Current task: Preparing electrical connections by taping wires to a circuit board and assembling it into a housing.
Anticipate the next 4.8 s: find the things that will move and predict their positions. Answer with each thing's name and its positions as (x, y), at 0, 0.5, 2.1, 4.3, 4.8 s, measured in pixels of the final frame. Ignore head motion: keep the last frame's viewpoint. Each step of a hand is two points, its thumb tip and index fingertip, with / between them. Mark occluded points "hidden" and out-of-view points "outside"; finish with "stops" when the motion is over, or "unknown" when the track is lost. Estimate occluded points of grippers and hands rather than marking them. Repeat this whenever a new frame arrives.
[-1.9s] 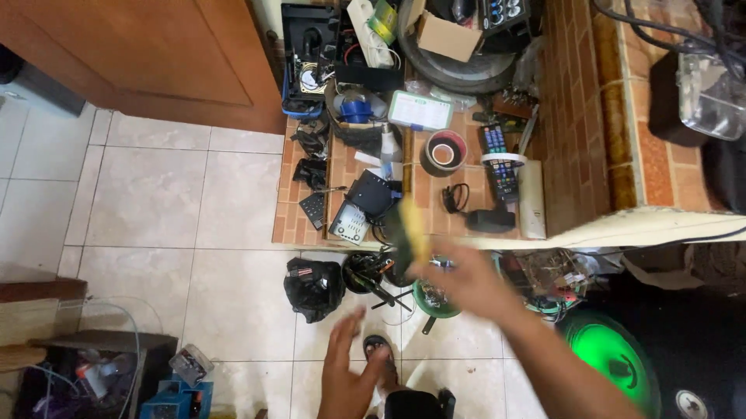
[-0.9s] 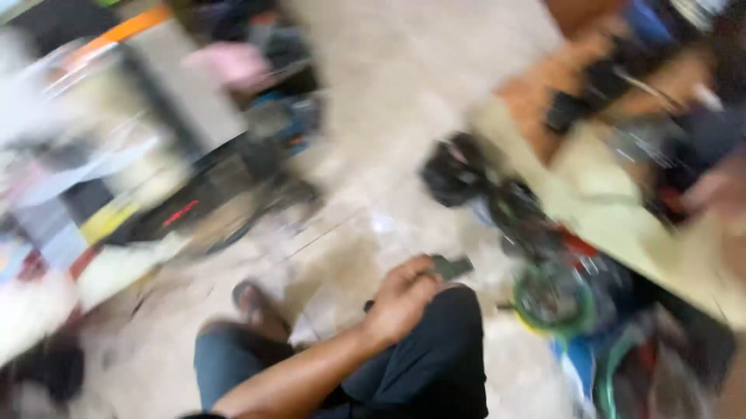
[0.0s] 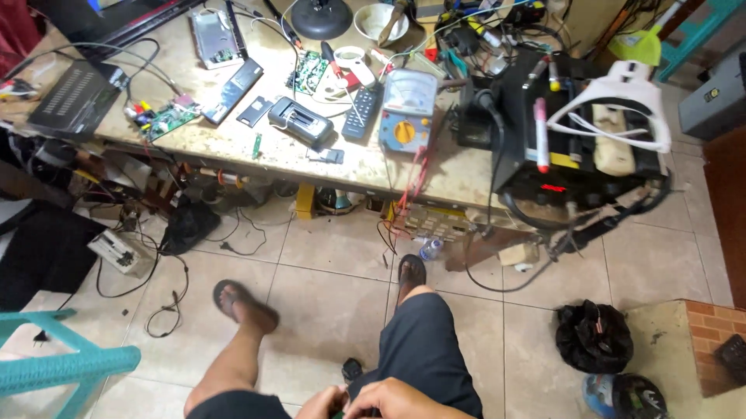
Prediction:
green tape roll: (339, 414) (345, 354) (261, 234) hidden hidden
left hand: (345, 386)/(343, 405) (355, 343)/(362, 352) (269, 212)/(242, 221) unknown
right hand: outside (350, 341)/(343, 340) (295, 272)/(285, 265) (527, 91)/(539, 88) (546, 90)/(567, 81)

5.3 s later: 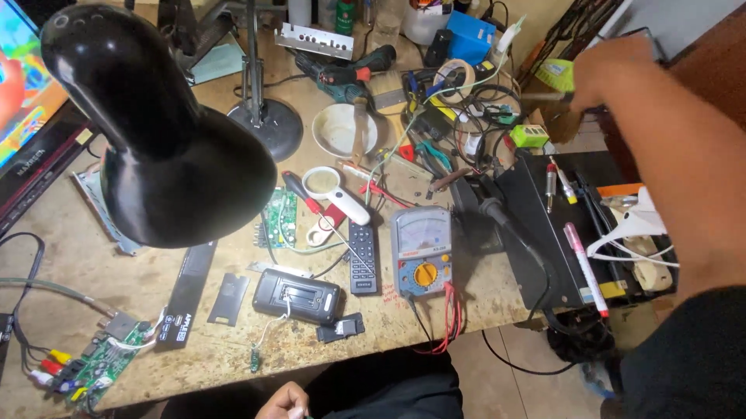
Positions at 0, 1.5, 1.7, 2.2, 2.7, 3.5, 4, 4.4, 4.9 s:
green tape roll: hidden (327, 401) (329, 393) outside outside outside outside stops
scissors with black and green handles: (554, 99) (419, 314) (419, 314) (402, 321) (402, 321) (405, 317) (420, 324) outside outside
left hand: (306, 405)/(301, 413) (320, 415)/(320, 414) (325, 414)/(329, 401) outside outside/(322, 411) outside outside outside (328, 416)/outside
right hand: (571, 108)/(593, 86) (435, 344)/(445, 342) (433, 338)/(444, 335) outside/(337, 418) outside (415, 341)/(420, 321) (441, 349)/(441, 322) outside/(426, 412) outside/(404, 410)

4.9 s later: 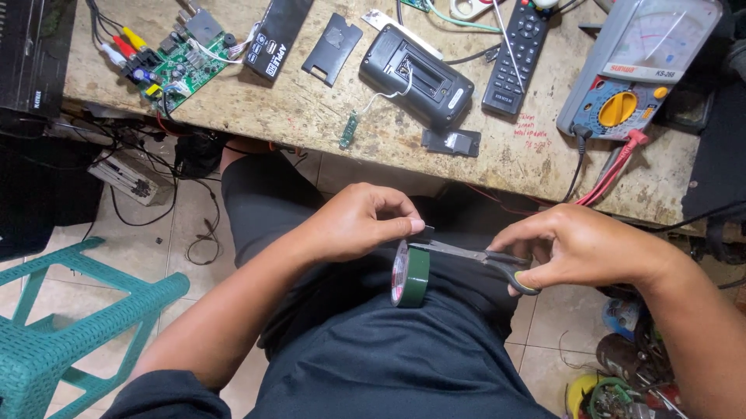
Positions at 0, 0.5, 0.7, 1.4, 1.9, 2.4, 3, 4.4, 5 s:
green tape roll: (410, 275) (413, 278) (413, 277) (412, 277) (416, 273) (468, 281) (541, 196) (534, 160) (534, 160)
scissors with black and green handles: (484, 257) (480, 255) (478, 255) (478, 258) (644, 223) (645, 200) stops
small cut piece of green tape: hidden hidden hidden hidden (449, 237) (506, 235) (508, 178) (430, 188) (446, 197)
left hand: (420, 226)/(418, 231) (429, 229)/(426, 236) (428, 229)/(425, 236) (427, 225)/(421, 235) (440, 231)/(440, 245) (502, 240)/(477, 264) (498, 179)/(499, 164) (417, 186)/(419, 177) (438, 204)/(437, 192)
right hand: (517, 284)/(490, 257) (513, 282)/(486, 255) (509, 285)/(484, 255) (502, 283)/(482, 257) (621, 260)/(638, 248) (630, 230)/(623, 216) (510, 229)/(524, 217) (437, 197)/(446, 183) (450, 205)/(454, 198)

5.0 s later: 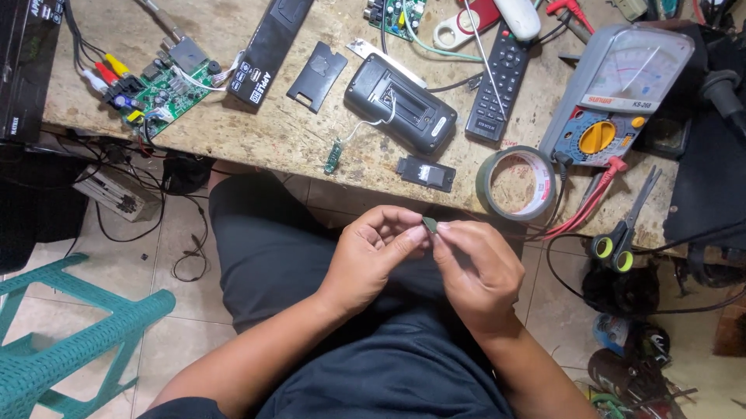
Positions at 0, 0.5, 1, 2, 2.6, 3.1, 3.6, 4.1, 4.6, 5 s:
small cut piece of green tape: (429, 225) (423, 230) (481, 222) (500, 223) (462, 221) (449, 224) (449, 232) (443, 236) (444, 240) (441, 242)
small black and silver electronic component: (431, 175) (431, 175) (437, 179) (451, 188) (439, 227) (443, 231) (443, 239) (438, 244) stops
left hand: (422, 231)/(421, 218) (416, 240)/(397, 223) (442, 182)/(450, 176) (463, 201)/(472, 173) (438, 217)/(453, 198) (435, 221)/(447, 201) (442, 230)/(449, 208) (439, 237)/(445, 214) (440, 237)/(445, 212) (436, 244)/(440, 223)
right hand: (433, 233)/(437, 227) (424, 244)/(423, 233) (492, 232)/(493, 224) (506, 230)/(508, 222) (459, 236)/(463, 229) (454, 241)/(453, 229) (462, 248)/(453, 236) (456, 272)/(444, 247) (465, 264)/(451, 229) (448, 244)/(450, 232)

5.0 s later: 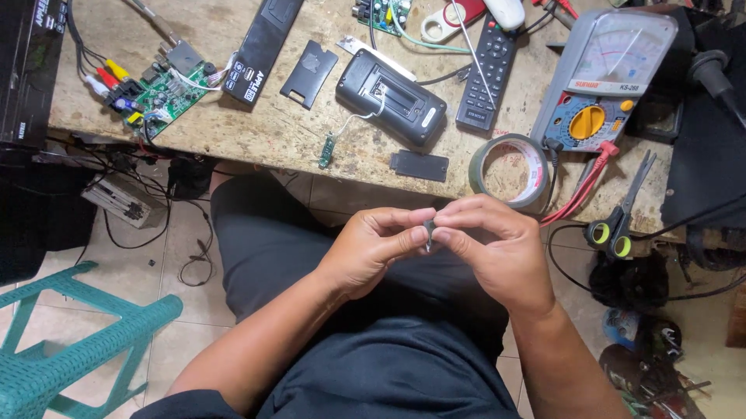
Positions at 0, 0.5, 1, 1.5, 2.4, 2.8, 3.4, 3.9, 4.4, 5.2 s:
small cut piece of green tape: (429, 229) (407, 231) (380, 207) (379, 206) hidden hidden hidden hidden hidden hidden
small black and silver electronic component: (429, 237) (406, 235) (382, 214) (381, 211) (382, 221) (376, 211) (374, 216) (375, 219) stops
left hand: (426, 233)/(430, 212) (407, 234)/(412, 213) (380, 209)/(379, 190) (385, 211)/(378, 190) (389, 231)/(382, 212) (380, 219)/(371, 206) (380, 219)/(372, 211) (378, 221)/(372, 215) stops
right hand: (435, 230)/(436, 218) (407, 246)/(409, 224) (379, 224)/(379, 217) (384, 216)/(381, 211) (385, 215)/(394, 213) (384, 216)/(387, 214) (383, 216)/(380, 216) (384, 220)/(381, 220) (388, 222)/(389, 225) (388, 224)/(388, 226)

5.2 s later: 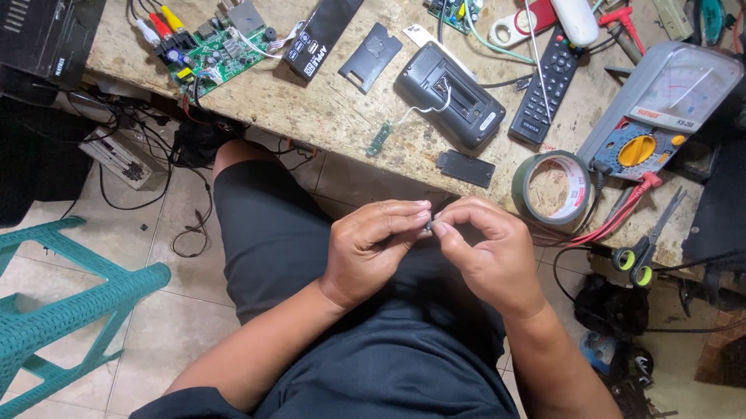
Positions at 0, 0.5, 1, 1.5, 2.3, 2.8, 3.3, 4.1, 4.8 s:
green tape roll: (551, 189) (551, 189) (551, 189) (551, 189) (569, 167) (578, 161) stops
small black and silver electronic component: (429, 225) (430, 226) (377, 189) (431, 169) (453, 181) (477, 189) (500, 196) (467, 220) (478, 210)
left hand: (430, 224)/(431, 220) (432, 231)/(431, 218) (377, 202)/(363, 175) (437, 187)/(427, 167) (450, 193)/(454, 181) (474, 198)/(500, 162) (483, 203)/(529, 168) (456, 236)/(461, 159) (465, 234)/(468, 154)
right hand: (437, 225)/(436, 227) (440, 224)/(439, 232) (459, 255)/(470, 277) (561, 251)/(532, 249) (553, 204)/(555, 189) (534, 209)/(548, 198) (493, 210)/(499, 202) (475, 234)/(479, 228) (482, 222)/(488, 216)

